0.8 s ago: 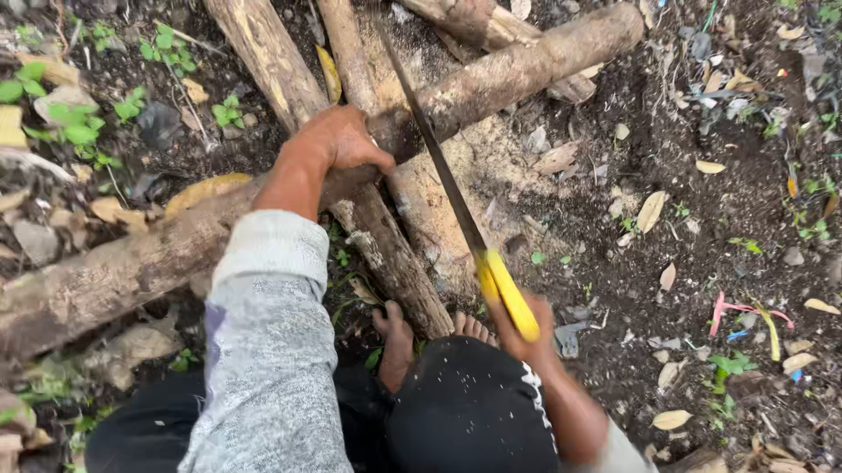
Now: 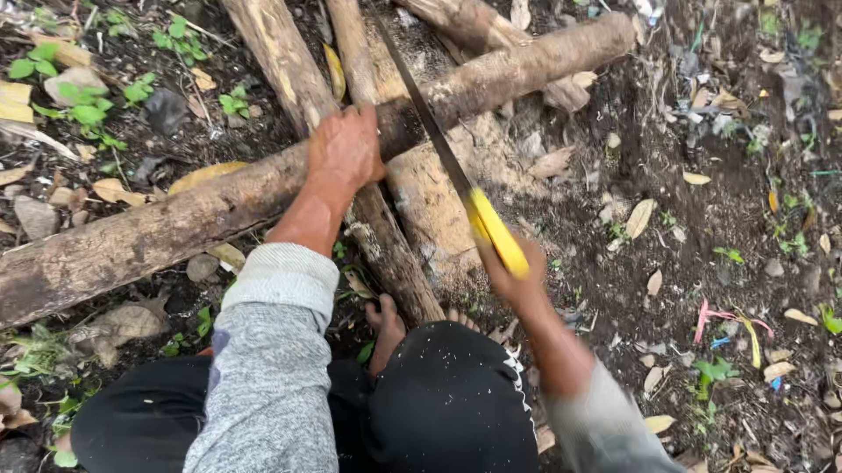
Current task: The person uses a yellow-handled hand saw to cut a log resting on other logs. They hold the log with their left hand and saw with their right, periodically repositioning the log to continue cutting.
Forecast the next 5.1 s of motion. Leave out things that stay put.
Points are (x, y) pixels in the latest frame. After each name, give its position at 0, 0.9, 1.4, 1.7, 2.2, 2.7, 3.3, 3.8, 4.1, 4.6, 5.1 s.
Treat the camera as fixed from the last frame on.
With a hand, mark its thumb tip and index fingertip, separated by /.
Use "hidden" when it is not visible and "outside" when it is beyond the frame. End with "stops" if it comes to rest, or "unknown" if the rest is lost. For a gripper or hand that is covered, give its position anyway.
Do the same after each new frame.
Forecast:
yellow-handled hand saw: (450, 164) (457, 188) (430, 115) (485, 248) (473, 213) (444, 152) (418, 110) (460, 202) (411, 94) (406, 85) (440, 147)
long thick log: (283, 184) (274, 179) (282, 179) (277, 177) (268, 175) (273, 184) (273, 181) (270, 185) (270, 185) (270, 189) (287, 205)
left hand: (372, 152)/(360, 110) (389, 168)/(353, 120) (397, 165)/(351, 112) (383, 163)/(353, 118) (382, 164)/(348, 116) (378, 164)/(351, 117) (388, 166)/(355, 110) (368, 161)/(348, 111) (372, 161)/(356, 110) (376, 168)/(354, 113) (411, 189)/(367, 135)
right hand: (469, 223)/(477, 241) (471, 247)/(476, 250) (461, 187)/(471, 202) (498, 280)/(496, 277) (500, 268)/(500, 253) (477, 228)/(477, 224) (439, 190)/(451, 202) (479, 265)/(482, 261) (451, 185)/(459, 198) (433, 153)/(440, 159) (463, 245)/(477, 209)

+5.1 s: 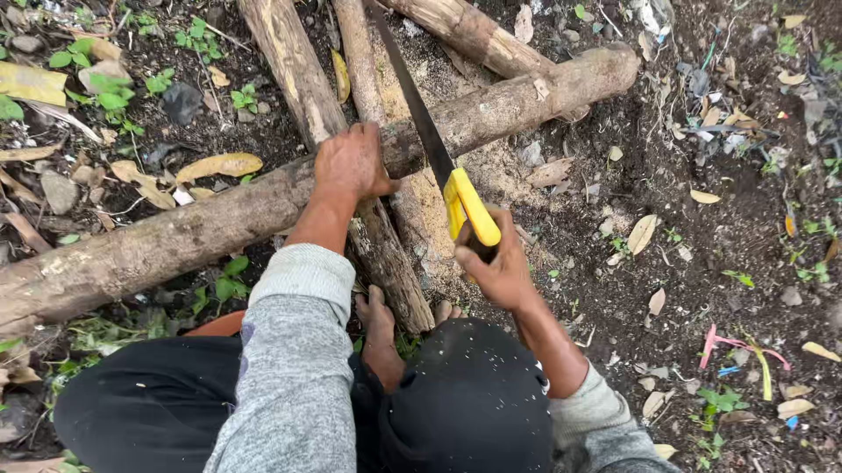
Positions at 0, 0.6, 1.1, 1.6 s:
yellow-handled hand saw: (433, 147) (490, 246) (487, 274) (430, 130)
long thick log: (287, 197) (287, 196) (299, 183) (341, 169)
left hand: (407, 189)/(368, 136) (409, 187)/(373, 137) (410, 193)/(368, 140) (363, 256)/(356, 156)
right hand: (450, 243)/(468, 209) (521, 307)/(525, 304) (503, 334)/(503, 317) (451, 185)/(455, 188)

